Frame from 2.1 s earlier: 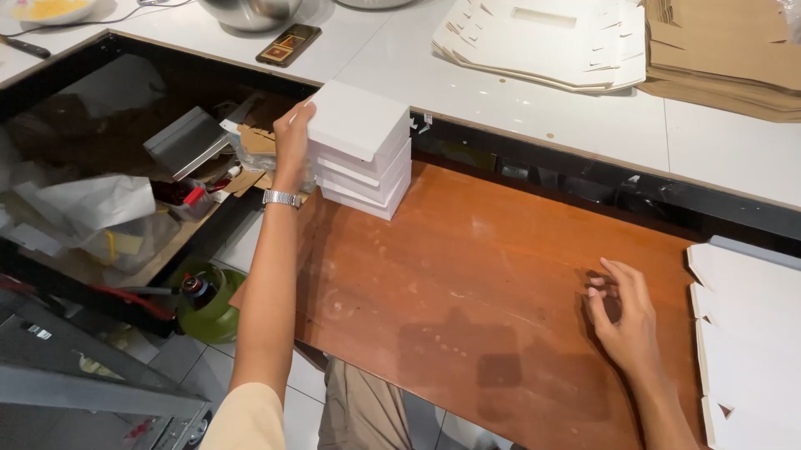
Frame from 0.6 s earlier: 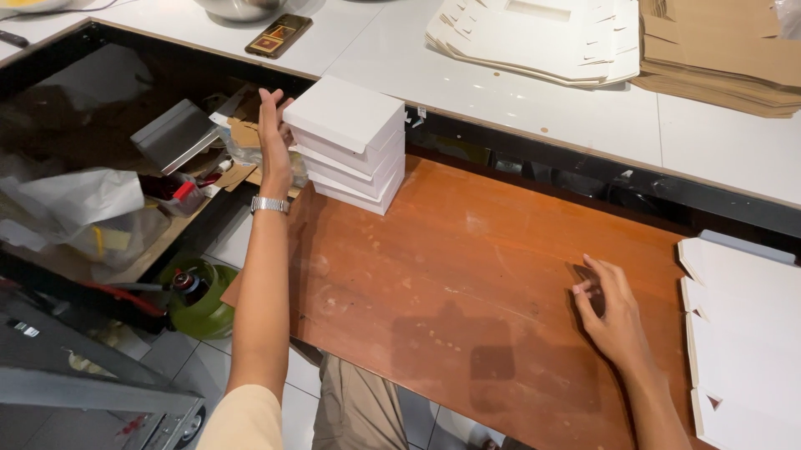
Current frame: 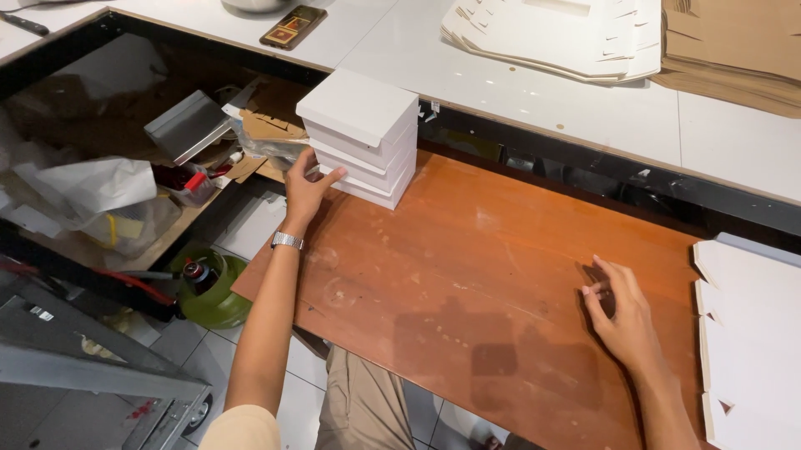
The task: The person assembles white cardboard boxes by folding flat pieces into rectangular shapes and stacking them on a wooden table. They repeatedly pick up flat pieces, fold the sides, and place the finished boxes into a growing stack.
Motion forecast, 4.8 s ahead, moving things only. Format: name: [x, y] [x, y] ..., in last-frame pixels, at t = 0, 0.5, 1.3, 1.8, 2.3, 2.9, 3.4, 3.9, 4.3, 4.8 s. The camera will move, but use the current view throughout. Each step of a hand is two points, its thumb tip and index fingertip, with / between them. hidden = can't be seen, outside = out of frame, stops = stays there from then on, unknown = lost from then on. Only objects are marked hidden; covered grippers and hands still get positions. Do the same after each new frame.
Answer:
flat white die-cut cardboard box blank: [757, 344] [757, 344] [757, 344] outside outside outside outside outside outside outside
left hand: [343, 169]/[328, 148] [342, 170]/[317, 152] [497, 265]/[494, 249] [505, 263]/[511, 250] [504, 265]/[506, 254] stops
right hand: [588, 292]/[592, 259] [585, 290]/[591, 258] [672, 285]/[688, 288] [709, 324]/[730, 328] [706, 323]/[729, 326] [714, 322]/[721, 320] [704, 324]/[726, 325] [709, 321]/[727, 325] [759, 333]/[751, 335] [742, 351]/[751, 343]

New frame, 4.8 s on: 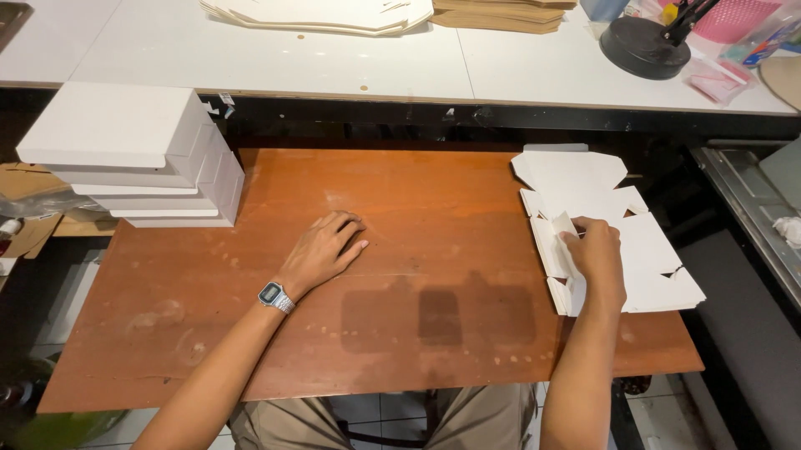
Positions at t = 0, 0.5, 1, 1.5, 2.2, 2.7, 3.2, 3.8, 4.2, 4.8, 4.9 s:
flat white die-cut cardboard box blank: [602, 233] [521, 215] [423, 283] [403, 296] [414, 305] [411, 308] [411, 308] [395, 300] [526, 196] [653, 235] [632, 253]
white die-cut cardboard box blank: hidden hidden hidden hidden hidden hidden hidden [451, 344] [362, 282] [384, 276] [384, 276]
left hand: [361, 243]/[362, 233] [360, 231]/[364, 233] [354, 229]/[359, 223] [353, 253]/[355, 248] [362, 264]/[378, 255] [369, 281]/[386, 271] [363, 266]/[375, 264] [357, 262]/[369, 246] [322, 227]/[339, 219] [324, 227]/[337, 216] [332, 227]/[337, 217]
right hand: [563, 239]/[568, 229] [550, 254]/[545, 248] [494, 285]/[490, 285] [463, 339]/[457, 326] [373, 357]/[379, 303] [367, 327]/[378, 268] [379, 305]/[370, 281] [431, 242]/[429, 237] [641, 173]/[645, 178] [731, 177]/[747, 172] [687, 197]/[694, 194]

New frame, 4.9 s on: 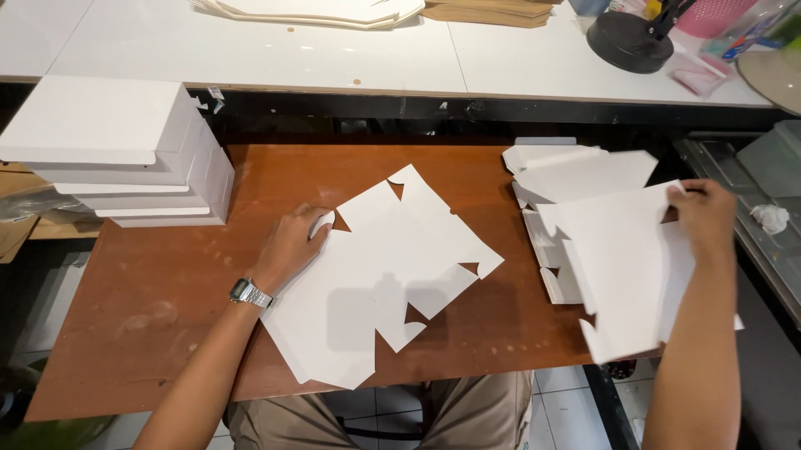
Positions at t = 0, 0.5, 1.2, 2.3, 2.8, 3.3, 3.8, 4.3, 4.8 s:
flat white die-cut cardboard box blank: [619, 244] [586, 227] [591, 222] stops
white die-cut cardboard box blank: [379, 273] [380, 275] [404, 286] [412, 286] [412, 285] [415, 307] [422, 308] [401, 298] [370, 248]
left hand: [325, 224]/[331, 214] [330, 227]/[332, 217] [324, 234]/[318, 253] [365, 246]/[368, 236] [332, 205]/[331, 192] [339, 214]/[349, 198] [355, 244]/[352, 213] [352, 230]/[353, 193] [414, 184]/[429, 165]
right hand: [671, 189]/[678, 186] [631, 178]/[642, 171] [474, 208]/[487, 215] [434, 233]/[431, 229] [457, 202]/[458, 192] [459, 219]/[452, 189] [457, 217]/[448, 204] [452, 214]/[450, 202] [452, 233]/[460, 232]

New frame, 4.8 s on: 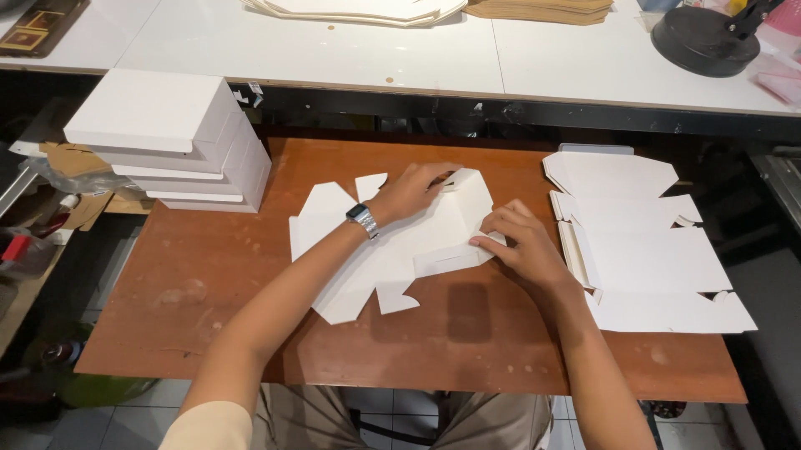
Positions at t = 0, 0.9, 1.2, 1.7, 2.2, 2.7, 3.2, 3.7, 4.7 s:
white die-cut cardboard box blank: [388, 247] [382, 230] [381, 230] [380, 230] [380, 226] [381, 227] [392, 265] [392, 281] [387, 290]
left hand: [438, 186]/[456, 167] [446, 260]/[453, 249] [446, 260]/[453, 250] [445, 260]/[452, 253] [445, 260]/[452, 254] [444, 262]/[447, 254] [447, 325]/[456, 311] [454, 234]/[458, 218] [450, 238]/[449, 232]
right hand: [473, 240]/[481, 239] [472, 250]/[479, 246] [466, 250]/[477, 243] [468, 251]/[464, 251] [464, 253]/[459, 252] [468, 251]/[465, 253] [494, 212]/[507, 197] [476, 223]/[472, 220] [474, 230]/[469, 234]

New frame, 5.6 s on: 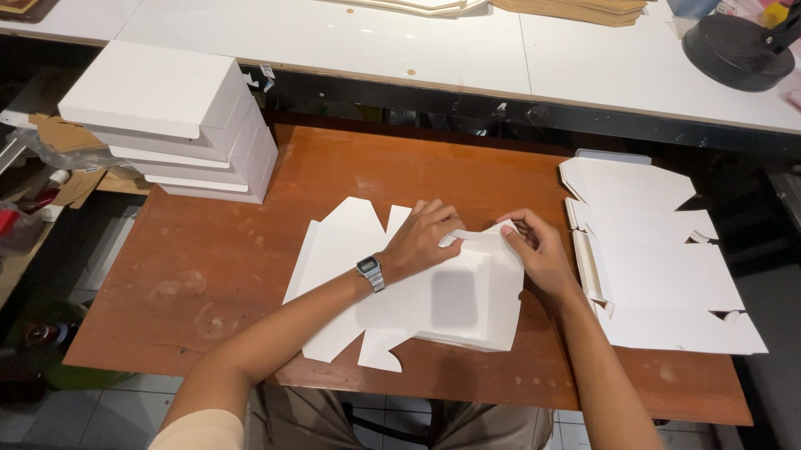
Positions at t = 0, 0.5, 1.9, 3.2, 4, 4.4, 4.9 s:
white die-cut cardboard box blank: [398, 294] [398, 294] [417, 265] [481, 182] [474, 229] [462, 216] [470, 206]
left hand: [461, 242]/[458, 235] [462, 242]/[460, 237] [397, 190]/[410, 152] [427, 176]/[414, 147] [420, 261]/[419, 257] [413, 243]/[414, 237] [429, 252]/[432, 248]
right hand: [504, 229]/[495, 221] [491, 236]/[484, 231] [549, 200]/[527, 201] [479, 296]/[474, 245] [486, 278]/[473, 276] [473, 257]/[477, 265] [482, 243]/[486, 238]

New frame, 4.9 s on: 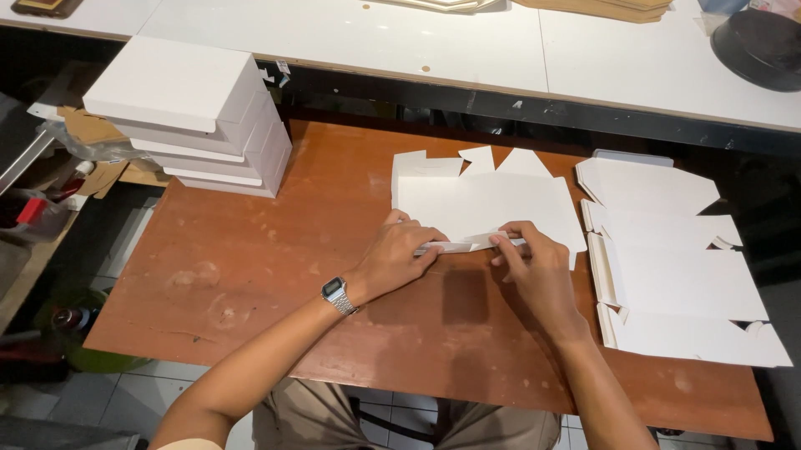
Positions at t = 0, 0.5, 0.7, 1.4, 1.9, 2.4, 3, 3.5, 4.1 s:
white die-cut cardboard box blank: [482, 206] [486, 225] [494, 222] [489, 219] [487, 216] [486, 215] [487, 215] [484, 215] [490, 294]
left hand: [440, 251]/[443, 247] [430, 255]/[433, 251] [438, 259]/[441, 255] [436, 263]/[445, 253] [438, 263]/[439, 263] [438, 274]/[441, 256] [432, 260]/[432, 257] [434, 269]/[437, 263] [434, 284]/[433, 269]
right hand: [493, 244]/[498, 239] [496, 286]/[488, 285] [480, 273]/[475, 272] [467, 262]/[471, 259] [473, 265]/[463, 261] [473, 263]/[464, 257] [475, 259]/[462, 255] [452, 274]/[443, 266] [581, 208]/[545, 214]

